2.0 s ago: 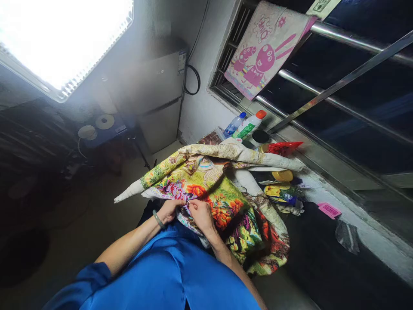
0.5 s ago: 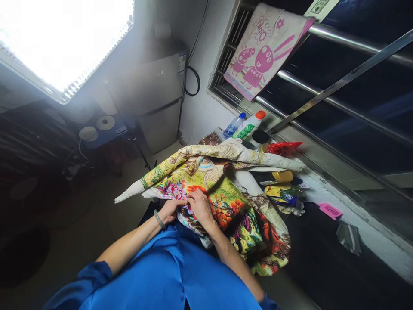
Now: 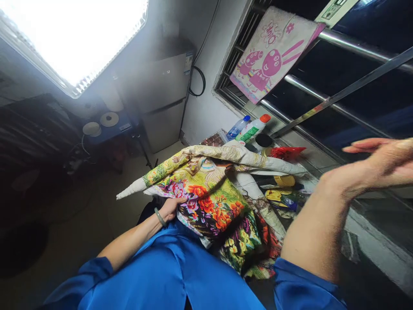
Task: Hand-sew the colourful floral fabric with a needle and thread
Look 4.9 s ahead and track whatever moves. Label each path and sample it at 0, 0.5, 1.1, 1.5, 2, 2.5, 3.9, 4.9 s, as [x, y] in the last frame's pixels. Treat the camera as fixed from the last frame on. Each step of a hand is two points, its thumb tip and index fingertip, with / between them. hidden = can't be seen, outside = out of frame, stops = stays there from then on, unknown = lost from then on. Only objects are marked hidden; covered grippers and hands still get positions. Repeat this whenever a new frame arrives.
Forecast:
sewing needle with thread: [343, 150] [189, 200] [188, 200] stops
right hand: [405, 135]/[380, 144] [189, 202]/[187, 204] [187, 201]/[184, 205] [187, 201]/[184, 205] [187, 200]/[184, 205] [190, 201]/[186, 203] [190, 200]/[185, 202] [190, 199]/[184, 197]

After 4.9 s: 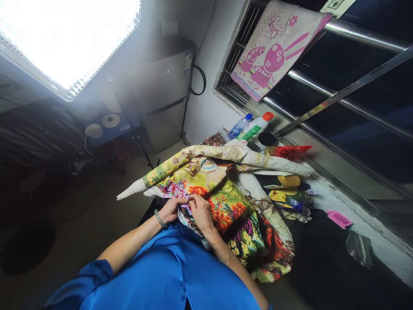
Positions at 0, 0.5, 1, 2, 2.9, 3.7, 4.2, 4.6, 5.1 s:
sewing needle with thread: [188, 198] [197, 195] [207, 192] [190, 201] [188, 203] [188, 203] [187, 198] [341, 176] [190, 199]

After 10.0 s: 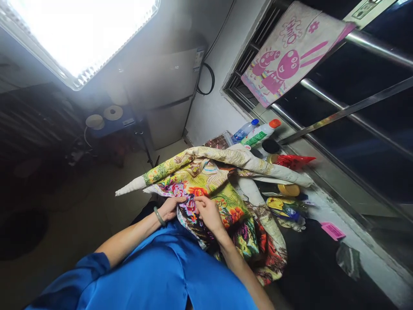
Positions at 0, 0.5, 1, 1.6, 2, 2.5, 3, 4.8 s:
right hand: [195, 198]/[192, 200] [190, 201]/[185, 204] [189, 200]/[185, 205] [188, 200]/[184, 205] [189, 200]/[184, 205] [189, 202]/[185, 203] [191, 201]/[186, 201] unknown

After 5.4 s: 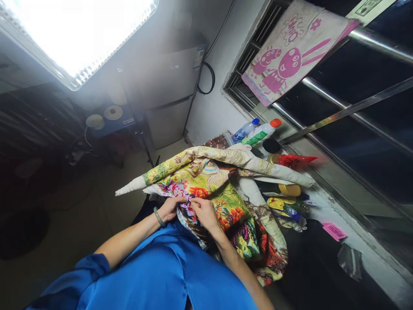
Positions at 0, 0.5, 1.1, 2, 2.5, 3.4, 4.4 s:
sewing needle with thread: [190, 200] [190, 199] [189, 200] [189, 199] [188, 201] [189, 197] [272, 198]
right hand: [192, 201]/[187, 206] [192, 200]/[185, 202] [190, 201]/[186, 201] [190, 201]/[186, 201] [191, 201]/[186, 203] [192, 200]/[186, 198] [303, 184]/[295, 190]

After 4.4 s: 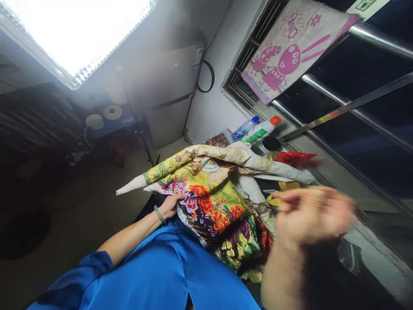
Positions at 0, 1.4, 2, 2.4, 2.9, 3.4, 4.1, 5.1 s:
sewing needle with thread: [271, 195] [187, 198] [185, 201] [186, 200] [193, 188] [303, 170] [189, 198] [188, 196]
right hand: [302, 181]/[294, 187] [186, 197]/[186, 201] [185, 199]/[184, 203] [186, 199]/[184, 202] [195, 183]/[196, 189] [333, 167]/[330, 174] [189, 199]/[185, 203] [192, 197]/[186, 197]

